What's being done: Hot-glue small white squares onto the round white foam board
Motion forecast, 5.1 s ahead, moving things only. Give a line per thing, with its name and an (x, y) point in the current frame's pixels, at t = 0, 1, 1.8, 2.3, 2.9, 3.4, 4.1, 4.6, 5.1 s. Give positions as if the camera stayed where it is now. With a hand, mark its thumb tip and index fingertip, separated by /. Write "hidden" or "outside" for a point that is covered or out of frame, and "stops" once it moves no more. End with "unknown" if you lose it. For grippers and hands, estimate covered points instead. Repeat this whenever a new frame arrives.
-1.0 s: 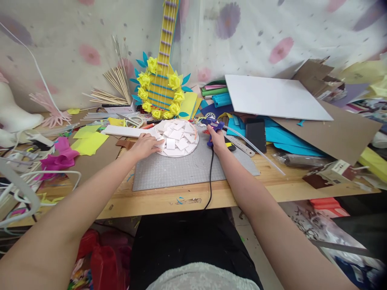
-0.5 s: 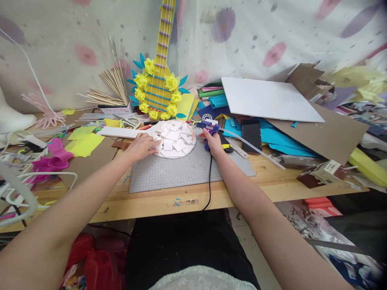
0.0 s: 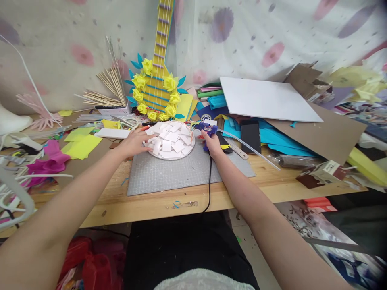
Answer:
blue hot glue gun: (207, 130) (185, 141) (200, 135) (201, 134) (194, 142) (188, 141) (196, 138) (199, 136) (200, 136)
left hand: (153, 149)/(157, 136) (156, 151)/(159, 144) (145, 141)/(145, 125) (146, 151)/(146, 130) (167, 148)/(164, 129) (169, 150)/(163, 128) (171, 152)/(166, 128) (171, 153)/(169, 130) (170, 151)/(167, 136)
right hand: (201, 130)/(200, 133) (181, 146)/(185, 148) (195, 135)/(196, 140) (196, 135)/(196, 141) (188, 147)/(197, 154) (183, 148)/(191, 151) (190, 143)/(196, 149) (194, 138)/(198, 144) (194, 137)/(196, 143)

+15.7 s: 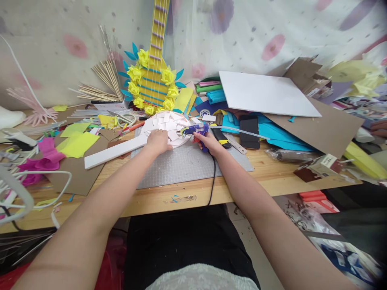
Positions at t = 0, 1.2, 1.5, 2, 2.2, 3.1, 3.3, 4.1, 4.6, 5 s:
blue hot glue gun: (198, 130) (198, 129) (198, 129) (198, 130) (198, 130) (198, 131) (198, 130) (197, 131) (199, 141) (193, 137)
left hand: (171, 147)/(165, 136) (169, 145)/(164, 138) (169, 145)/(165, 138) (166, 144)/(165, 140) (166, 145)/(165, 139) (166, 145)/(164, 140) (166, 145)/(164, 141) (163, 134)/(163, 136) (214, 123)/(211, 124) (212, 129)/(209, 128)
right hand: (192, 132)/(195, 137) (192, 133)/(194, 138) (192, 133)/(194, 138) (192, 132)/(194, 136) (192, 133)/(194, 137) (191, 133)/(195, 138) (191, 133)/(193, 137) (191, 133)/(193, 139) (190, 136)/(194, 141) (189, 141)/(191, 147)

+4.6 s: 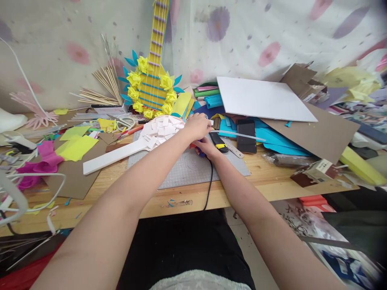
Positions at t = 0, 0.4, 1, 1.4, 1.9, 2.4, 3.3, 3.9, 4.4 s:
blue hot glue gun: (197, 145) (190, 141) (192, 140) (189, 142) (189, 141) (188, 140) (192, 138) (199, 132) (207, 128)
left hand: (211, 127)/(208, 128) (209, 133)/(206, 133) (171, 136)/(170, 133) (168, 149)/(165, 142) stops
right hand: (188, 140)/(191, 145) (186, 146)/(188, 151) (187, 145)/(193, 150) (184, 148)/(191, 153) (184, 147)/(192, 152) (182, 145)/(190, 150) (186, 144)/(192, 147) (189, 133)/(191, 139) (202, 131)/(206, 131)

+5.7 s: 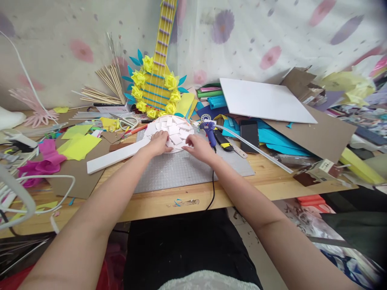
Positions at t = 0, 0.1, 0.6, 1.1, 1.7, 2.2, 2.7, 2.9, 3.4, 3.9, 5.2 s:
right hand: (184, 147)/(187, 145) (177, 148)/(179, 144) (177, 149)/(178, 145) stops

